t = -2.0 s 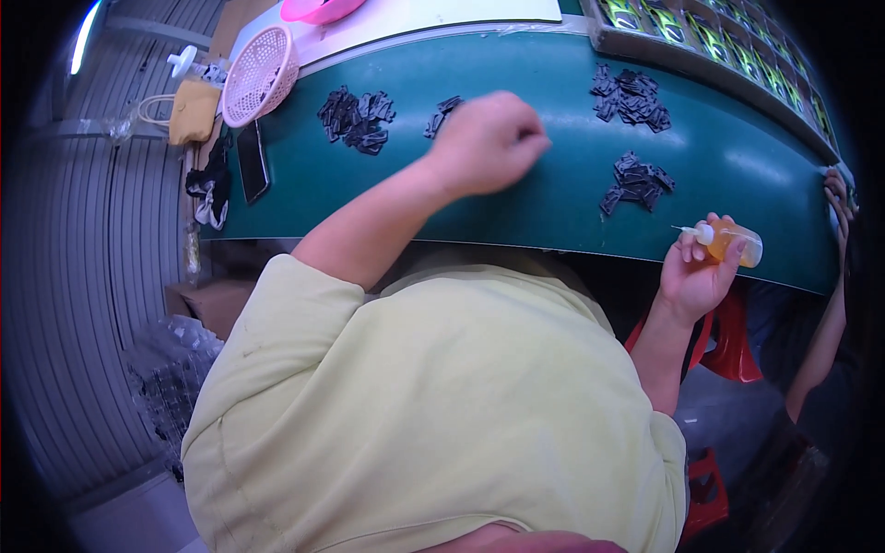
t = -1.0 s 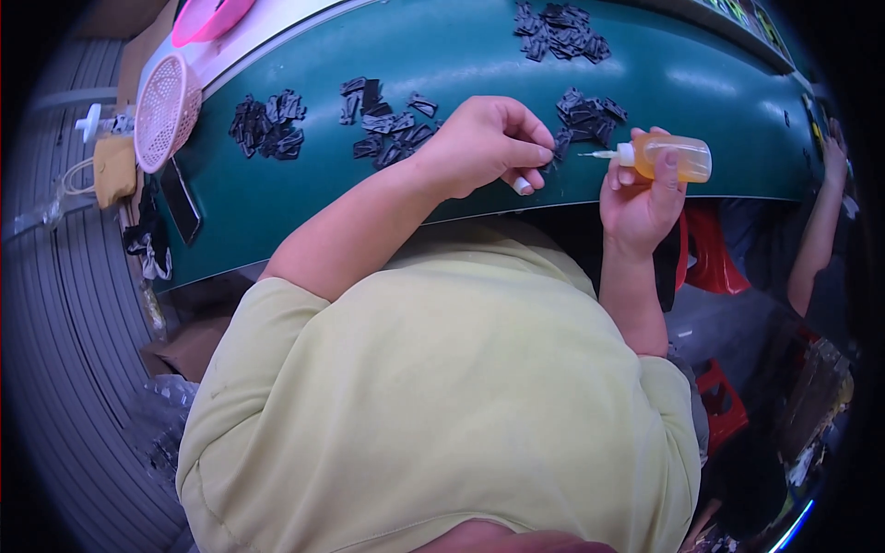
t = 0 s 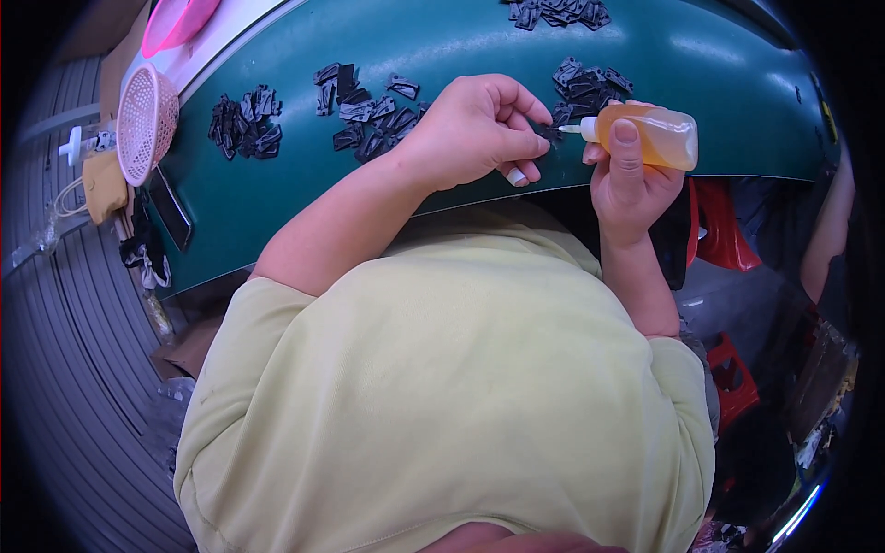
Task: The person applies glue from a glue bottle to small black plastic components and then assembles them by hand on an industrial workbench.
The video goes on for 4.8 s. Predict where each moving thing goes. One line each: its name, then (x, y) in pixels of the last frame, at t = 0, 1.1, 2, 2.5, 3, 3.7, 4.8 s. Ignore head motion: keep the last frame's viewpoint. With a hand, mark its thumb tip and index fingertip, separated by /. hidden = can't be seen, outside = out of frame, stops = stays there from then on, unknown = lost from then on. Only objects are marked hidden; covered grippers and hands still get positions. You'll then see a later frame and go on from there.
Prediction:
glue bottle with amber glue: (644, 135) (640, 145) (699, 140) (697, 133) (660, 150) (638, 141) (628, 147)
small black plastic piece: hidden hidden hidden (431, 59) (533, 131) (539, 134) (532, 129)
right hand: (626, 128)/(632, 107) (618, 145)/(624, 120) (706, 140)/(690, 115) (700, 126)/(689, 108) (654, 140)/(653, 120) (613, 131)/(625, 113) (606, 148)/(615, 121)

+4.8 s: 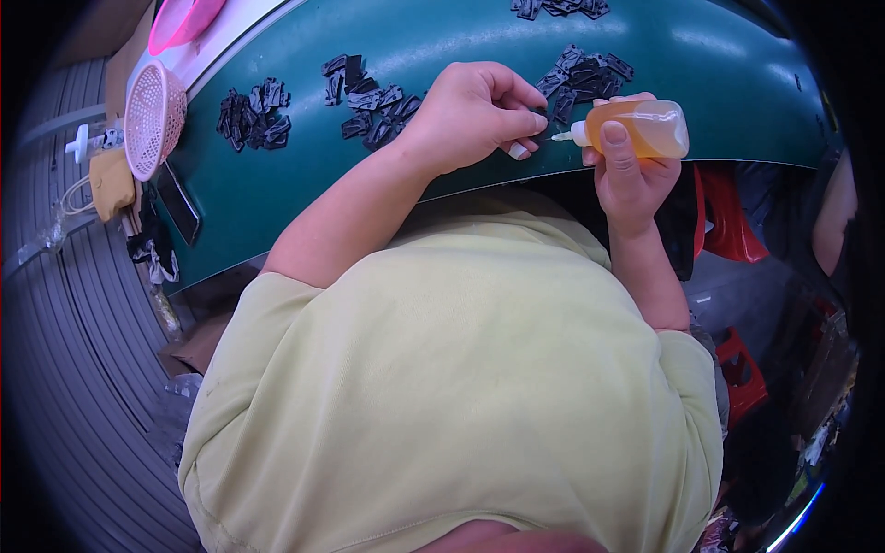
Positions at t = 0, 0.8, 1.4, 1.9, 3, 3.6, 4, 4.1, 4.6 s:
glue bottle with amber glue: (633, 130) (730, 137) (732, 132) (662, 123) (653, 119) (630, 127) (621, 128) (650, 120) (668, 114)
small black plastic piece: hidden hidden (350, 65) (529, 109) (535, 115) (533, 111) (534, 111) (534, 108) (533, 61)
left hand: (540, 122)/(539, 106) (625, 79)/(617, 72) (355, 47)/(349, 44) (530, 120)/(528, 99) (536, 124)/(537, 112) (534, 116)/(535, 107) (536, 114)/(537, 106) (535, 112)/(537, 103) (505, 55)/(489, 41)
right hand: (612, 130)/(620, 105) (741, 135)/(723, 114) (745, 130)/(724, 107) (653, 116)/(650, 91) (624, 113)/(634, 94) (603, 128)/(617, 100) (591, 126)/(607, 100) (630, 114)/(630, 92) (666, 109)/(659, 88)

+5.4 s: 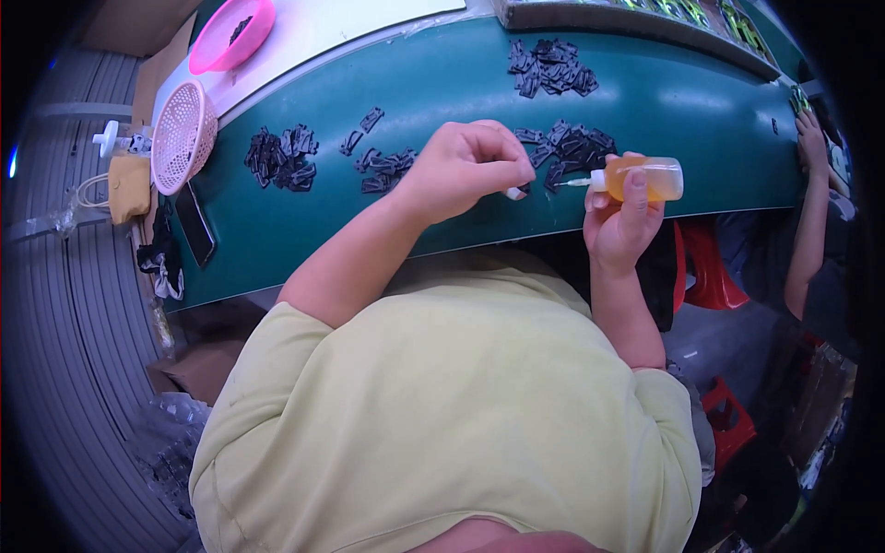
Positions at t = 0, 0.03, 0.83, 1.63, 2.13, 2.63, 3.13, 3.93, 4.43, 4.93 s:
glue bottle with amber glue: (640, 178) (642, 180) (618, 185) (627, 189) (612, 190) (639, 179) (641, 179) (623, 182) (614, 181) (622, 188)
small black plastic piece: (371, 119) (371, 119) (371, 119) (371, 119) (371, 119) (371, 119) (428, 137) (534, 183) stops
left hand: (515, 186)/(521, 177) (519, 187)/(524, 175) (534, 198)/(531, 181) (534, 186)/(531, 174) (534, 183)/(531, 172) (531, 174)/(531, 165) (450, 115)/(438, 100) (532, 191)/(531, 177) (531, 195)/(530, 180) (530, 187)/(530, 175)
right hand: (640, 174)/(633, 158) (639, 173)/(633, 157) (598, 179)/(603, 164) (615, 186)/(617, 166) (592, 188)/(601, 170) (628, 173)/(626, 157) (638, 175)/(633, 158) (608, 175)/(612, 161) (592, 173)/(601, 164) (611, 184)/(609, 167)

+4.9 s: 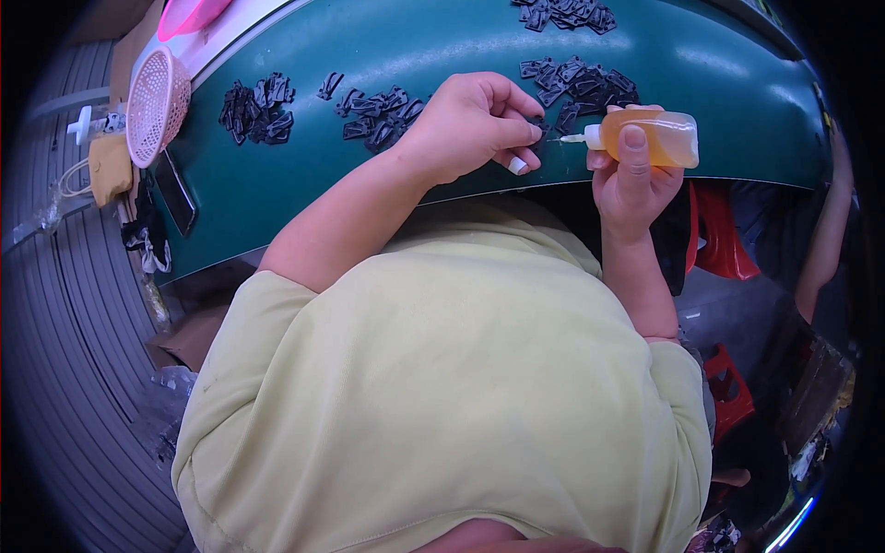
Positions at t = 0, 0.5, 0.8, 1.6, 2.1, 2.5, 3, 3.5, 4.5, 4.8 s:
glue bottle with amber glue: (647, 138) (631, 137) (628, 137) (620, 130) (424, 110) (451, 133) (470, 143) (474, 147) (467, 153) (474, 156)
small pile of black plastic pieces: (582, 86) (582, 86) (582, 86) (582, 86) (582, 86) (555, 78) (637, 92) (716, 98) (745, 110) (745, 110)
pile of black plastic pieces: (563, 12) (563, 12) (563, 12) (563, 12) (563, 12) (563, 12) (563, 12) (563, 12) (656, 6) (657, 5)
right hand: (634, 132)/(631, 113) (608, 134)/(613, 116) (602, 134)/(608, 116) (651, 109)/(602, 96) (551, 117)/(523, 127) (512, 84)/(557, 38) (609, 86)/(616, 65) (697, 70)/(699, 57) outside outside

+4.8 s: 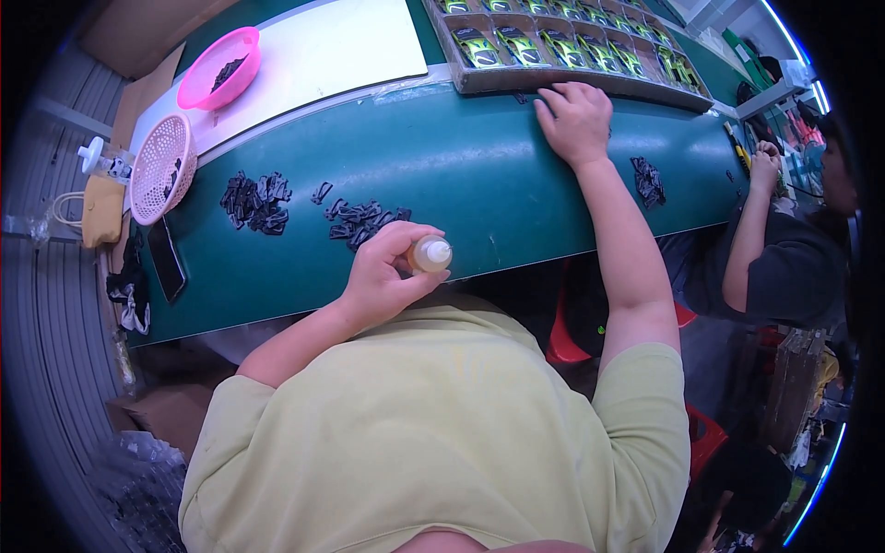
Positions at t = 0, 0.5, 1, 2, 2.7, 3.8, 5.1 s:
glue bottle with amber glue: (429, 254) (424, 261) (393, 186) (439, 116) (429, 126) (475, 114) (465, 115)
bright pink plastic bowl: (219, 69) (219, 69) (219, 69) (219, 69) (235, 66) (330, 83) (328, 87)
pile of black plastic pieces: (570, 113) (582, 123) (590, 118) stops
left hand: (442, 271)/(440, 239) (441, 279)/(436, 246) (414, 205)/(402, 177) (135, 184)/(117, 185) (196, 76)/(189, 82) (301, 94)/(288, 52) (316, 78)/(315, 62)
right hand: (541, 103)/(545, 93) (561, 114)/(568, 105) (401, 222)/(392, 182) (434, 121)/(431, 111) (423, 133)/(423, 123) (467, 111)/(466, 109) (458, 114)/(456, 112)

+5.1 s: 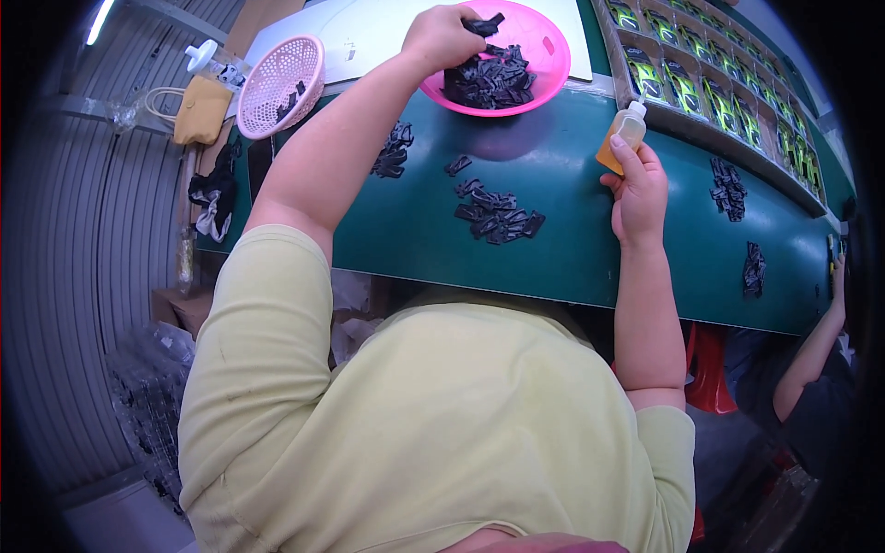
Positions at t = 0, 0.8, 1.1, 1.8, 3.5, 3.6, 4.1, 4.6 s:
bright pink plastic bowl: (498, 58) (498, 58) (498, 58) (498, 58) (498, 58) (498, 58) (498, 58) (349, 49)
pale pink perforated basket: (281, 86) (281, 86) (281, 86) (288, 82) (258, 71) (266, 73) (248, 84) (248, 84)
handful of black plastic pieces: (480, 30) (536, 184) (543, 186) (506, 181) stops
small batch of black plastic pieces: (290, 101) (290, 101) (290, 101) (291, 100) (358, 134) stops
left hand: (477, 44)/(477, 27) (526, 187)/(539, 172) (541, 198)/(548, 162) (250, 82)/(231, 90) (252, 96)/(254, 99) (249, 92)/(253, 96) (440, 59)/(415, 51) (323, 53)/(322, 59)
right hand: (618, 137)/(613, 132) (631, 132)/(624, 129) (632, 136)/(626, 131) (641, 139)/(634, 133) (629, 144)/(626, 137) (625, 143)/(622, 136) (622, 144)/(620, 138) (618, 138)/(616, 130)

